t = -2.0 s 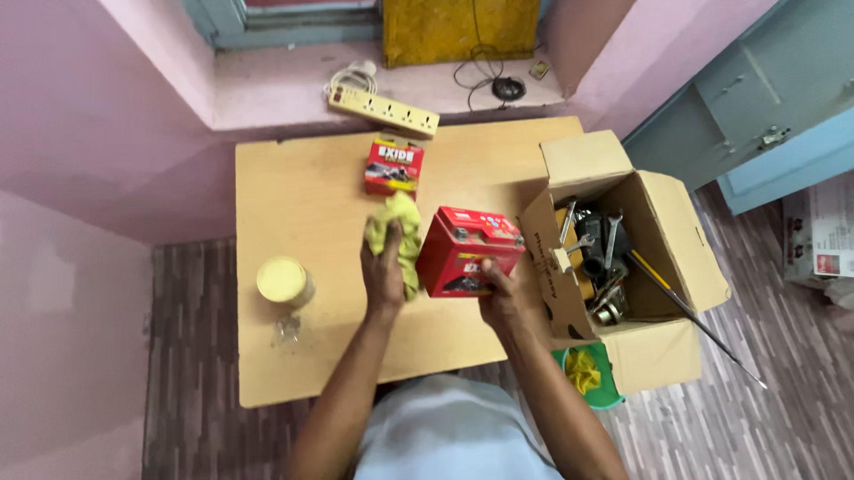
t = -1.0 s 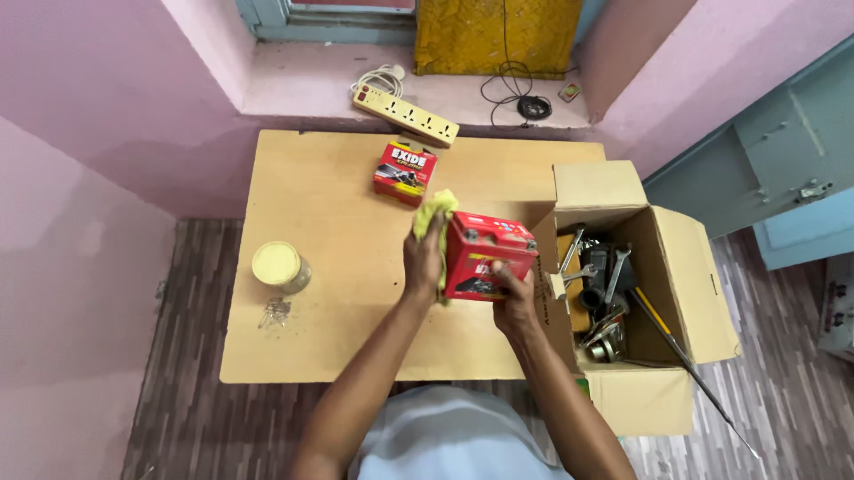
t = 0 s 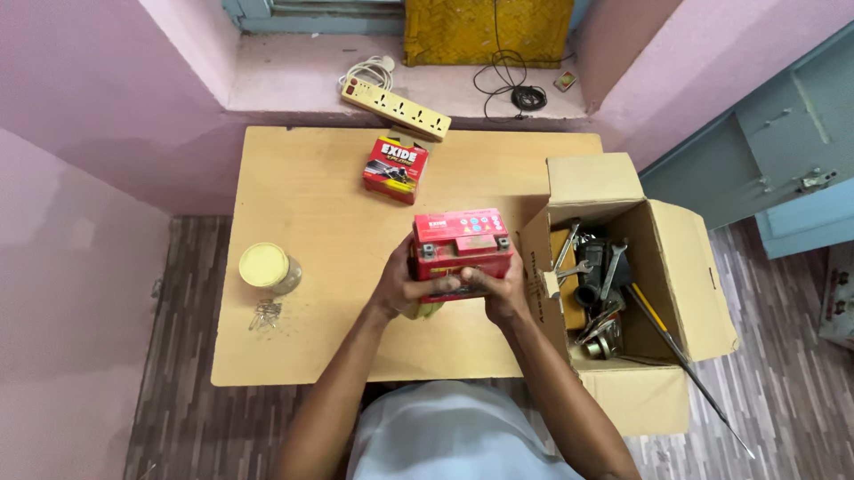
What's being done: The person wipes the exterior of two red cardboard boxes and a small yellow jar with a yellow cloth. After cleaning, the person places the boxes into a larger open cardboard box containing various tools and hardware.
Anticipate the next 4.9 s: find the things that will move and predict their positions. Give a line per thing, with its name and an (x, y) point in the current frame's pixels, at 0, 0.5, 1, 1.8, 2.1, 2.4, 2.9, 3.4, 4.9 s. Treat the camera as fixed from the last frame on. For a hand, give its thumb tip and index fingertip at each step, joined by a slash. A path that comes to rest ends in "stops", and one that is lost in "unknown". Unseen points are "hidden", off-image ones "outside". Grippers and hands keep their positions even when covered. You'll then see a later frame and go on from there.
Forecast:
red Exide battery: (460, 251) (457, 260) (472, 255) (450, 245) (423, 252) (420, 250) (409, 258) (375, 262) (378, 272)
yellow cloth: (427, 308) (427, 308) (427, 308) (488, 201) (443, 211) (451, 200) (448, 228) (436, 247) (417, 229)
left hand: (453, 284)/(445, 231) (452, 277)/(430, 225) (479, 292)/(447, 229) (461, 276)/(432, 224) (454, 269)/(423, 225) (458, 271)/(422, 228) (426, 266)/(396, 234) (378, 259)/(353, 244) (385, 276)/(358, 253)
right hand: (468, 274)/(480, 236) (490, 264)/(470, 243) (540, 256)/(466, 231) (529, 204)/(514, 195) (466, 239)/(469, 203) (445, 253)/(440, 232) (471, 239)/(471, 214) (428, 246)/(439, 230) (426, 230)/(435, 210)

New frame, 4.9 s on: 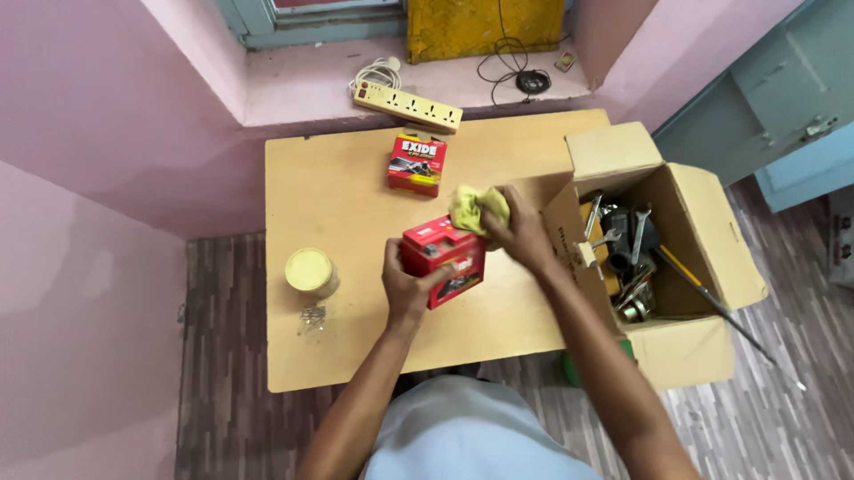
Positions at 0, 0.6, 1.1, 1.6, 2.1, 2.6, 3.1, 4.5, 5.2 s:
red Exide battery: (444, 259) (437, 239) (456, 225) (461, 208) (469, 209) (477, 216) (487, 225) (429, 266) (428, 255)
yellow cloth: (478, 211) (487, 211) (529, 207) (503, 223) (528, 167) (534, 196) hidden (451, 243) (478, 244)
left hand: (452, 261)/(420, 244) (442, 231)/(428, 227) (441, 222)/(443, 207) (445, 215)/(462, 200) (455, 210)/(469, 195) (477, 211)/(455, 207) (484, 234)/(465, 202) (422, 241)/(409, 222) (445, 259)/(402, 225)
right hand: (481, 211)/(486, 191) (476, 254)/(482, 225) (527, 227)/(519, 210) (495, 280)/(481, 250) (519, 216)/(518, 184) (526, 185)/(507, 181) (519, 192)/(487, 198) (472, 278)/(468, 257) (478, 236)/(477, 226)

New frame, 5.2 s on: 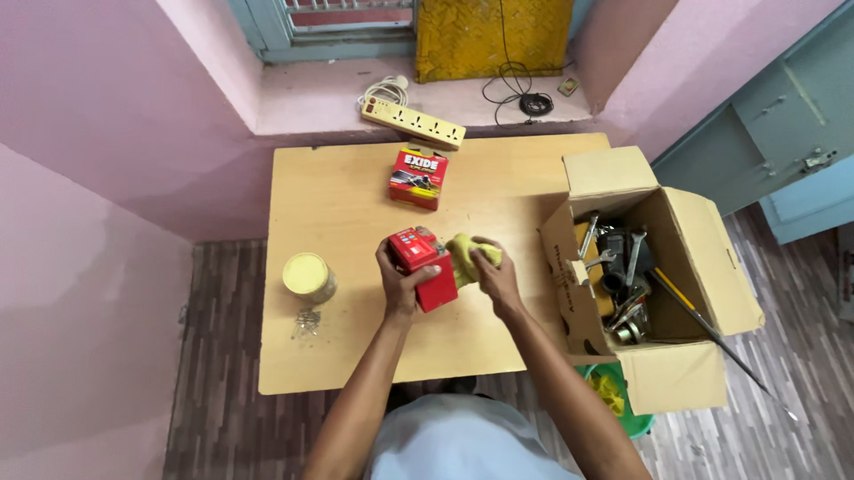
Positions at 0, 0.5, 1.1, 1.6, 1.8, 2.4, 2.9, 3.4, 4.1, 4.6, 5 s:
red Exide battery: (423, 267) (421, 265) (404, 256) (398, 257) (401, 257) (397, 246) stops
yellow cloth: (470, 257) (462, 270) (443, 266) (431, 258) (433, 259) (448, 240) (495, 220) (503, 191) (473, 208) (446, 229) (452, 225)
red Exide cardboard box: (418, 176) (418, 176) (418, 176) (418, 176) (418, 176) (418, 176) (421, 181) (458, 201) (439, 236) (428, 242) (425, 246)
left hand: (438, 270)/(399, 236) (442, 285)/(395, 221) (424, 285)/(387, 221) (417, 285)/(385, 229) (415, 286)/(386, 229) (394, 292)/(375, 229) (448, 200)/(391, 162) (471, 209)/(431, 196) (456, 256)/(416, 230) (436, 267)/(405, 229) (436, 275)/(405, 236)
right hand: (471, 251)/(472, 242) (454, 260)/(448, 255) (436, 258)/(430, 259) (430, 259)/(426, 261) (429, 260)/(427, 259) (455, 233)/(466, 226) (488, 229)/(499, 218) (498, 214)/(505, 194) (470, 238)/(474, 213) (435, 274)/(443, 238) (444, 260)/(458, 226)

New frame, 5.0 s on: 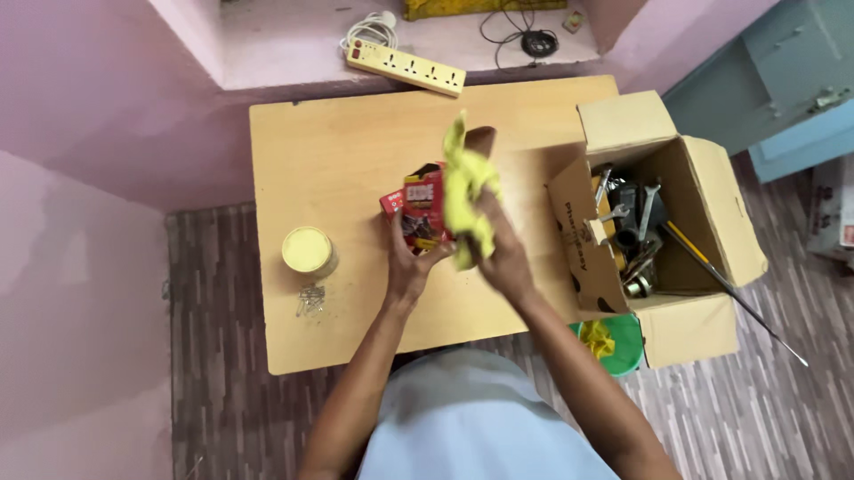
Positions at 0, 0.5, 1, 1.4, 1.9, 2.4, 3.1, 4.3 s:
yellow cloth: (467, 191) (485, 181) (500, 192) (507, 183) (525, 187) (535, 190) (500, 202) (517, 190)
red Exide cardboard box: (427, 208) (462, 196) (464, 205) (471, 218) (478, 237) (451, 207) (457, 199) (476, 203)
left hand: (452, 247)/(410, 203) (454, 237)/(437, 208) (419, 251)/(452, 216) (425, 257)/(463, 226) (442, 275)/(459, 248) (397, 257)/(452, 221) (427, 243)/(466, 213) (482, 227)/(489, 194)
right hand: (461, 230)/(475, 192) (499, 202)/(485, 204) (502, 210)/(502, 192) (509, 214)/(513, 182) (524, 187)/(524, 162) (535, 200)/(536, 180) (502, 213)/(500, 187) (509, 210)/(526, 162)

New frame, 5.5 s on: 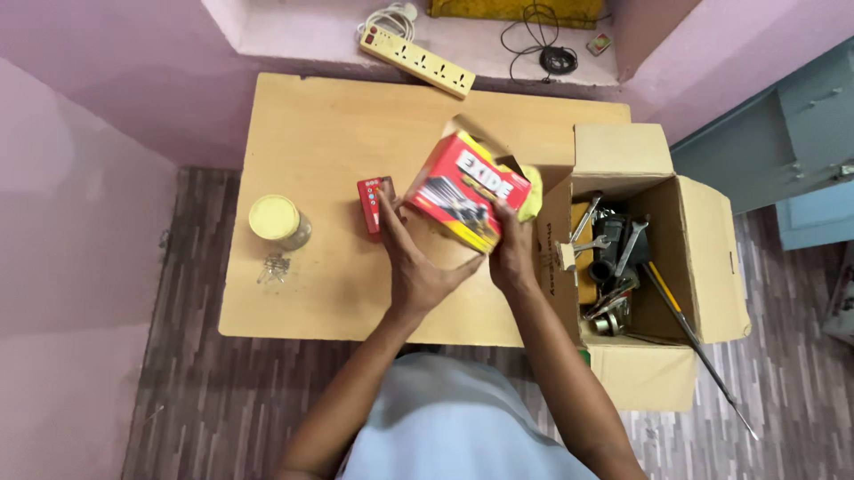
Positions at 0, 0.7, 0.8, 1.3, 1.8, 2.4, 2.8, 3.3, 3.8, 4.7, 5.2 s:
yellow cloth: (528, 193) (500, 170) (482, 204) (508, 203) (483, 203) (471, 196) (436, 199) (427, 188) (443, 211) (409, 186) (405, 224)
red Exide cardboard box: (464, 189) (456, 214) (444, 202) (461, 221) (459, 235) (421, 216) (405, 224) (398, 230) (339, 211) (371, 225) (383, 190)
left hand: (483, 256)/(378, 193) (479, 270)/(428, 200) (480, 266)/(425, 199) (493, 275)/(399, 189) (463, 252)/(432, 191) (418, 261)/(452, 229) (420, 265)/(448, 259) (393, 270)/(416, 262) (349, 255)/(327, 226) (373, 236)/(351, 200) (351, 200)/(346, 196)
right hand: (491, 203)/(494, 184) (474, 209)/(506, 166) (460, 238)/(487, 190) (500, 225)/(519, 188) (469, 238)/(474, 198) (463, 210)/(462, 182) (439, 224)/(417, 184) (420, 208)/(410, 175) (432, 191)/(435, 184) (351, 231)/(378, 179) (402, 260)/(387, 224)

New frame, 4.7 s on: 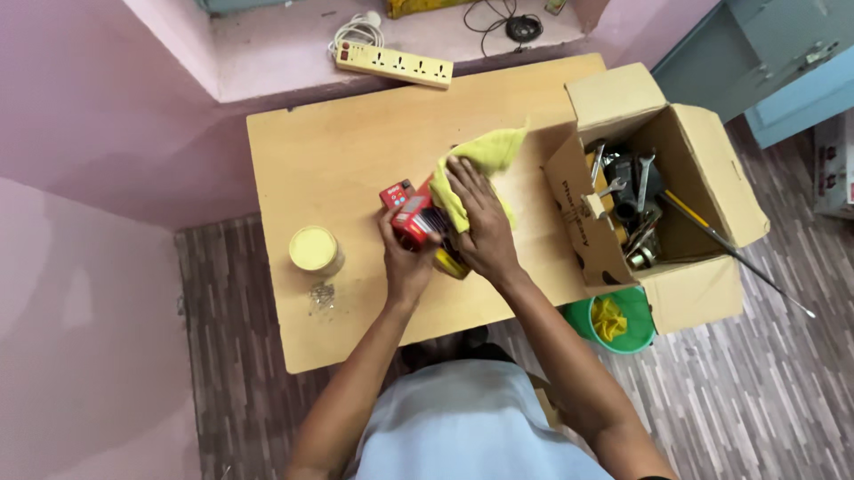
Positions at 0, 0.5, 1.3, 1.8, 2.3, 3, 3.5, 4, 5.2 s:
yellow cloth: (472, 173) (469, 212) (521, 167) (532, 156) (521, 153) (531, 150) (554, 136) (523, 174) (495, 169)
red Exide cardboard box: (430, 224) (426, 190) (459, 193) (467, 186) (459, 183) (479, 168) (499, 189) (486, 202) (455, 226)
left hand: (439, 233)/(400, 207) (402, 207)/(389, 207) (422, 212)/(442, 190) (448, 208)/(455, 191) (460, 199)/(471, 186) (489, 190)/(483, 173) (530, 218)/(478, 202) (516, 231)/(458, 203) (456, 270)/(409, 224)
right hand: (427, 232)/(442, 175) (472, 247)/(455, 216) (519, 206)/(523, 165) (539, 179)/(536, 141) (526, 198)/(518, 161) (532, 176)/(527, 141) (535, 178)/(540, 142) (523, 208)/(518, 180) (496, 162)/(496, 135)

